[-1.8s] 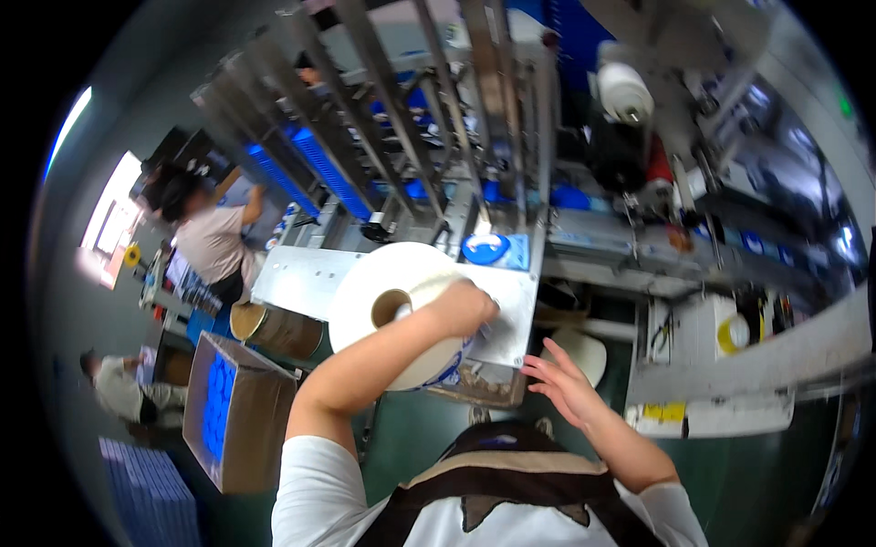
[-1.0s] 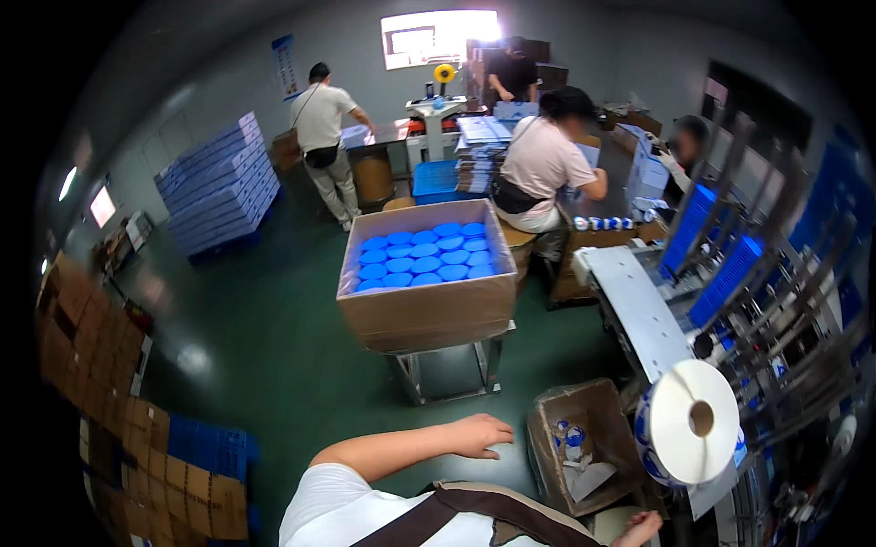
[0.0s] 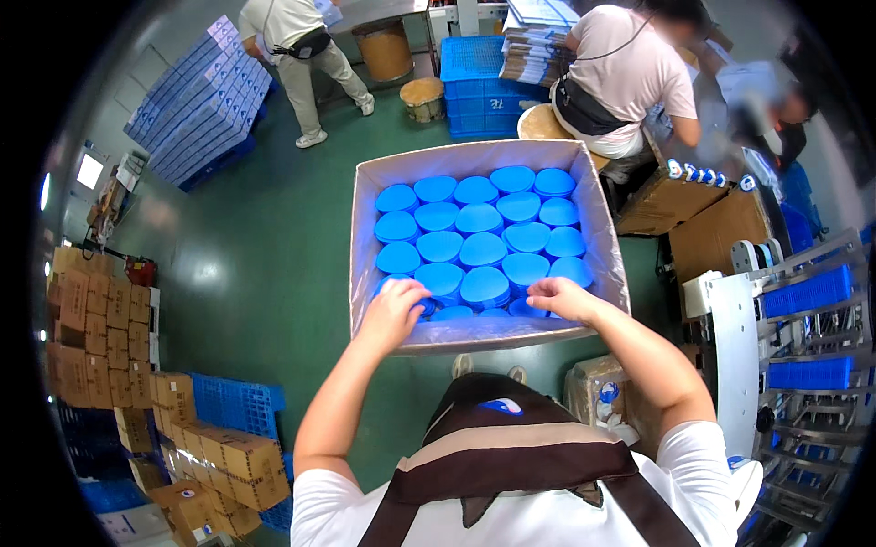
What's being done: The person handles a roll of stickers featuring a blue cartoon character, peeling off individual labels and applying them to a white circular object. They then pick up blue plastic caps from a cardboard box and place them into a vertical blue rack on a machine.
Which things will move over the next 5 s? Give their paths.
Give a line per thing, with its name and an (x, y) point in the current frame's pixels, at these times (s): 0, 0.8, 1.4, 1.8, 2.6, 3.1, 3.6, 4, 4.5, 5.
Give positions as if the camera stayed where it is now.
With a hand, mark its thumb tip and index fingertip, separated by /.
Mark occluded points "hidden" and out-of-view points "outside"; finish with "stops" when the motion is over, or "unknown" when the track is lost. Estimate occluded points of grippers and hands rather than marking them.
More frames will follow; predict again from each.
large white roll of stickers: (746, 490) (746, 490) (746, 490) (746, 490) (746, 490) (746, 490) (746, 490) (746, 490) (746, 490) (729, 511)
stack of blue plastic caps: (485, 289) (490, 295) (499, 287) (683, 347) (762, 352) (802, 349) hidden (861, 364) stops
left hand: (424, 316)/(430, 296) (455, 324)/(494, 265) (463, 300)/(495, 246) (629, 366)/(679, 283) (745, 344)/(750, 329) (775, 318)/(764, 351) (712, 358)/(733, 333) (711, 357)/(734, 337) (709, 348)/(734, 335) (676, 470)/(729, 438)
right hand: (528, 306)/(532, 295) (503, 291)/(512, 308) (517, 305)/(525, 272) (653, 379)/(700, 331) (729, 371)/(779, 354) (780, 361)/(788, 335) unknown

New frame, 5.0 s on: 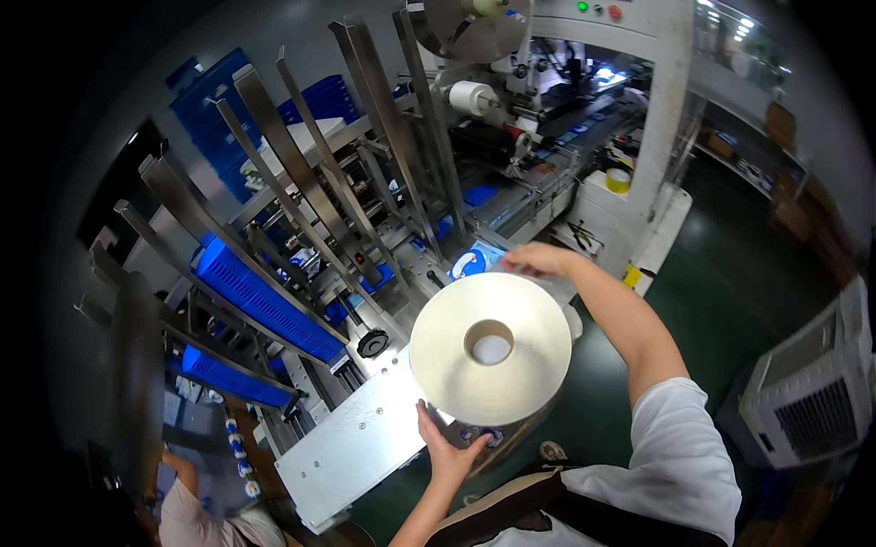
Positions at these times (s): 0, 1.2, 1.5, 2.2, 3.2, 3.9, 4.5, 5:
large white roll of stickers: (489, 346) (513, 309) (493, 338) stops
stack of blue plastic caps: hidden hidden hidden outside outside outside (93, 327) (187, 354)
left hand: (486, 439)/(417, 405) (516, 395)/(444, 356) (496, 442)/(438, 422) outside outside outside outside outside
right hand: (505, 258)/(501, 268) (552, 252)/(547, 268) (590, 259)/(577, 262) (460, 467)/(461, 467) (466, 518)/(461, 512) outside (131, 328)/(78, 306) (184, 343)/(131, 321)

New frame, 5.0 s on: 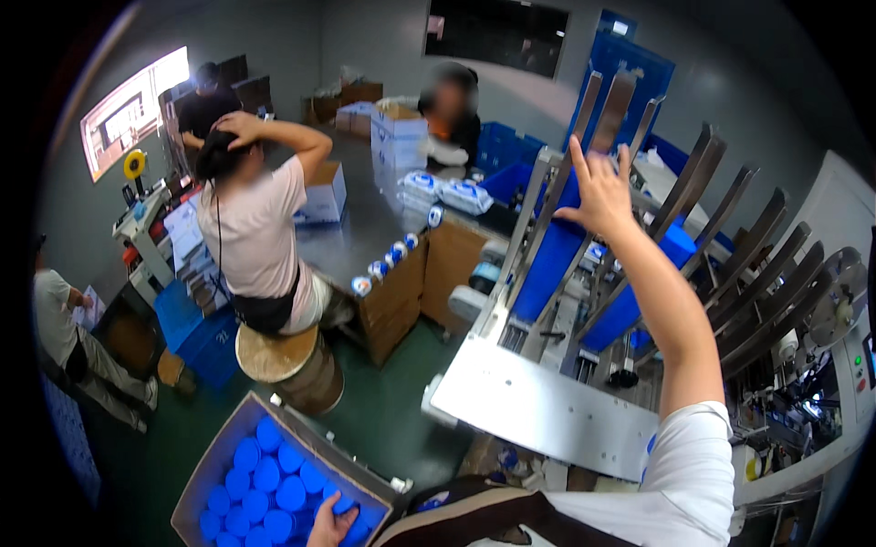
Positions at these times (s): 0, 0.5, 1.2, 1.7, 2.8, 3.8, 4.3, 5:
stack of blue plastic caps: hidden (349, 491) (358, 481) (336, 518) (723, 124) hidden hidden hidden
stack of blue plastic caps: (317, 473) (317, 473) (317, 473) (317, 473) hidden (330, 510) (447, 393) (626, 69)
left hand: (335, 495)/(340, 492) (345, 493)/(355, 492) (351, 484)/(355, 487) (320, 522)/(351, 510) (309, 459)/(314, 455) (307, 512)/(328, 497) (297, 499)/(341, 499) (299, 489)/(301, 485)
right hand: (572, 203)/(578, 135) (524, 367)/(527, 328) (446, 444)/(432, 418) (365, 538)/outside (725, 154)/(745, 97) (398, 518)/(368, 513) (464, 417)/(440, 363) (635, 97)/(634, 30)

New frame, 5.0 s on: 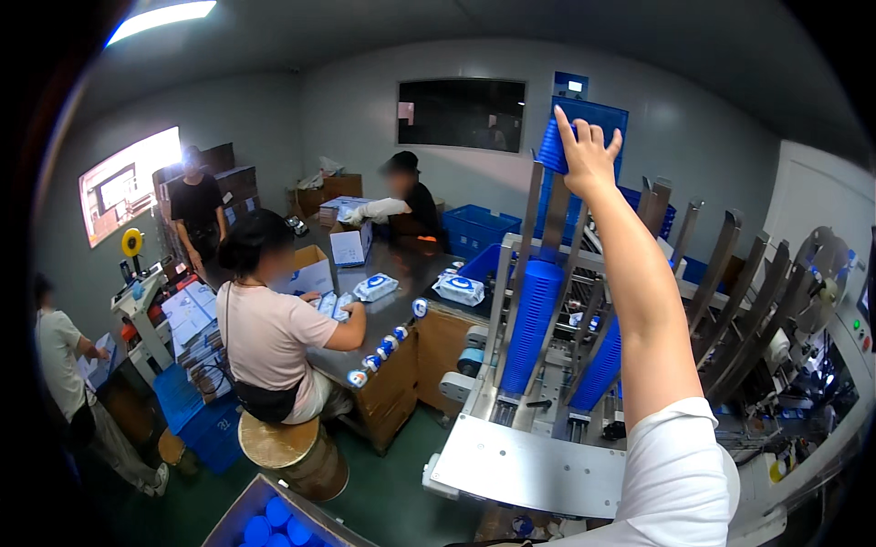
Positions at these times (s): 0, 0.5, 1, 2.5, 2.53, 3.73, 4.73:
stack of blue plastic caps: (558, 145) (546, 248) (546, 248) (546, 248) (546, 248) hidden hidden
stack of blue plastic caps: hidden hidden outside (675, 188) (652, 182) hidden (653, 233)
stack of blue plastic caps: outside outside outside hidden hidden outside (513, 460)
left hand: outside outside outside outside/(289, 545) outside outside (494, 486)/(491, 432)
right hand: (570, 169)/(558, 107) (516, 320)/(523, 276) (472, 476)/(453, 456) (658, 201)/(660, 145) (641, 205)/(643, 148) (466, 491)/(454, 476) (506, 491)/(521, 429)

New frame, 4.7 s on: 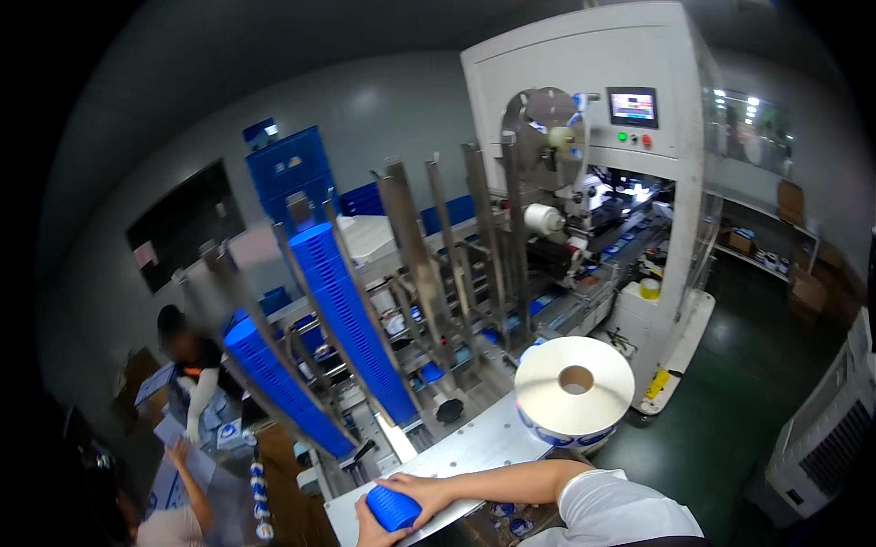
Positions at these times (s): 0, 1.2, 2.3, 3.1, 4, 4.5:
stack of blue plastic caps: (393, 507) (224, 301) hidden hidden hidden hidden
left hand: (411, 531)/(366, 496) outside unknown
right hand: (418, 529)/(377, 479) (234, 318)/(196, 270) outside unknown

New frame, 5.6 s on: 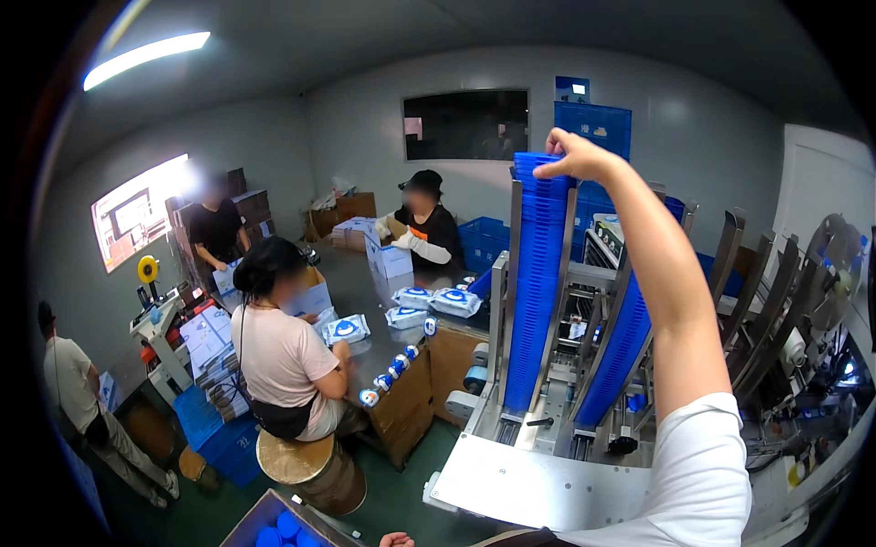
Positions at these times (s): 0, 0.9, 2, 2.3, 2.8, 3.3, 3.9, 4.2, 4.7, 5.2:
small bunch of blue plastic caps: (539, 163) (655, 194) (648, 228) stops
stack of blue plastic caps: outside outside outside outside outside outside outside outside outside (530, 489)
left hand: (412, 542)/(406, 534) (415, 543)/(408, 535) outside outside outside outside outside outside outside/(360, 524) (512, 510)/(506, 454)
right hand: (531, 179)/(546, 149) (652, 219)/(662, 181) (488, 234)/(511, 183) (508, 349)/(516, 316) outside outside outside outside outside/(407, 522) (525, 514)/(535, 453)

